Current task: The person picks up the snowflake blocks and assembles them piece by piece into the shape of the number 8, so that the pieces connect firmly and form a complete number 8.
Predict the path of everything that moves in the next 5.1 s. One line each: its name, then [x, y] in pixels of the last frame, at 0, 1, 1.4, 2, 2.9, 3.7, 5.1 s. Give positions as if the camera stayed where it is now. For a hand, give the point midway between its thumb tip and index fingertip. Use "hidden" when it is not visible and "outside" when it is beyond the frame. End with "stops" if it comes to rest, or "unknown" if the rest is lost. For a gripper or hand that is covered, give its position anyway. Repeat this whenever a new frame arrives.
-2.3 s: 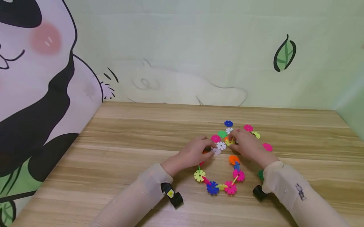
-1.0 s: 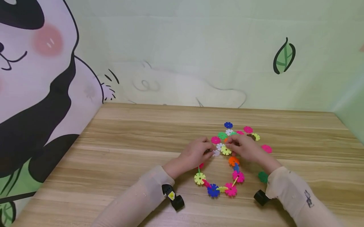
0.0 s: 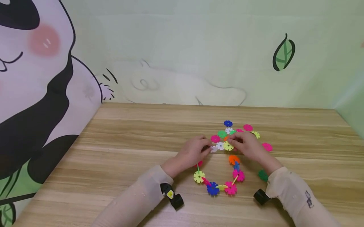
yellow snowflake block: [228, 146] [230, 146] [229, 147] [227, 147] [222, 149] [221, 146] [219, 145]

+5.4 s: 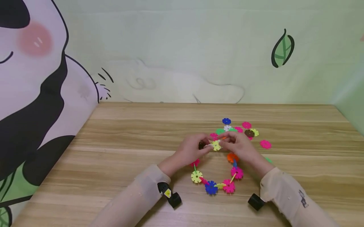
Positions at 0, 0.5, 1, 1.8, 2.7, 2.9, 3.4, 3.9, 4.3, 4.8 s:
multicolored snowflake block chain: [216, 172] [213, 172] [213, 172] [212, 172] [212, 171] [212, 171] [212, 171] [212, 171] [209, 168] [209, 168]
yellow snowflake block: [216, 145] [212, 147] [211, 147] [210, 148] [209, 145] [209, 145] [210, 146] [208, 145] [204, 144] [203, 145]
pink snowflake block: [266, 144] [266, 144] [263, 143] [258, 139] [218, 147] [217, 148] [216, 148] [214, 147] [212, 146] [212, 149]
right hand: [214, 139] [221, 135] [253, 144] [251, 137] [215, 146] [215, 147] [212, 147] [211, 146] [218, 150] [216, 150]

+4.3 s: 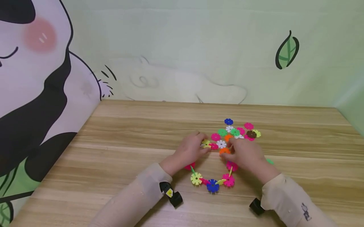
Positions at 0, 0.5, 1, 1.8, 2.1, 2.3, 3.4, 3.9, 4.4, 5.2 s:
multicolored snowflake block chain: [211, 168] [211, 168] [211, 168] [211, 167] [209, 160] [208, 158] [210, 154] stops
yellow snowflake block: [206, 144] [205, 145] [204, 145] [204, 144] [200, 140] [200, 138] hidden [199, 139] stops
pink snowflake block: [214, 146] [214, 149] [213, 149] [213, 147] [208, 142] [208, 141] [207, 138] stops
left hand: [206, 142] [209, 146] [207, 145] [207, 142] [203, 138] [203, 138] [208, 149] [215, 164] stops
right hand: [220, 150] [218, 151] [216, 149] [213, 145] [217, 141] [217, 141] [233, 136] stops

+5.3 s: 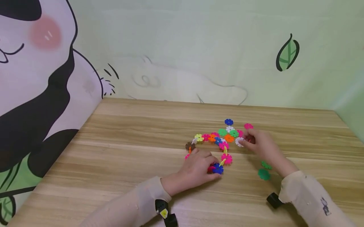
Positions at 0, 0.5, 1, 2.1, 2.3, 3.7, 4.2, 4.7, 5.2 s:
multicolored snowflake block chain: [208, 153] [208, 153] [208, 153] [207, 150] [204, 148] [204, 145] [204, 145] [204, 145] [208, 143]
yellow snowflake block: [199, 137] [199, 137] [199, 137] [198, 135] [195, 133] [194, 132] [194, 132] [194, 132] [201, 130]
pink snowflake block: [206, 137] [206, 137] [206, 137] [206, 135] [202, 133] [201, 132] [201, 132] [201, 131] [208, 130]
white snowflake block: [239, 142] [228, 167] [227, 168] [224, 164] [223, 161] stops
teal snowflake block: [264, 174] [264, 174] [264, 174] [264, 174] hidden [244, 160] [231, 162] [231, 160] [228, 162]
left hand: [215, 165] [215, 165] [216, 165] [214, 162] [213, 159] [217, 155] stops
right hand: [233, 140] [224, 165] [223, 165] [221, 160] [231, 157] [237, 155] [225, 155] stops

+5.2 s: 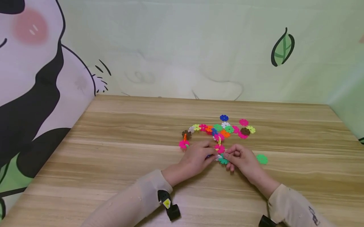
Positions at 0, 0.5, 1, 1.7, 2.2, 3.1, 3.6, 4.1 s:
multicolored snowflake block chain: [203, 140] [198, 139] [198, 139] [198, 140] [196, 141] [197, 142] stops
yellow snowflake block: [196, 127] [189, 126] [187, 127] [187, 127] [184, 128] [185, 129] [185, 129] [182, 128]
pink snowflake block: [203, 127] [196, 126] [194, 125] [194, 126] [191, 126] [192, 127] [192, 128] hidden
teal snowflake block: [224, 159] [221, 154] stops
light green snowflake block: [262, 160] [261, 158] [261, 157] [259, 156] [230, 155] [227, 153] stops
left hand: [213, 153] [210, 149] [211, 147] [217, 149] [217, 148] [217, 149] [217, 149] [208, 144]
right hand: [219, 152] [228, 146] [251, 153] [248, 151] [226, 153] [221, 150] stops

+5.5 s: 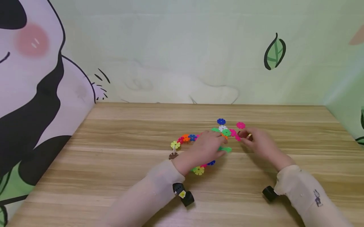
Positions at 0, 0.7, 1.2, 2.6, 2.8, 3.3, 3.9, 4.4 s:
brown snowflake block: [242, 134] [245, 131] [237, 150] [231, 151] stops
pink snowflake block: [239, 138] [239, 138] [239, 138] [239, 138] [239, 138] [240, 139] [239, 145] [238, 154]
right hand: [233, 136] [235, 132] [231, 144] [227, 142] [232, 138] [233, 138] [234, 142] [232, 151]

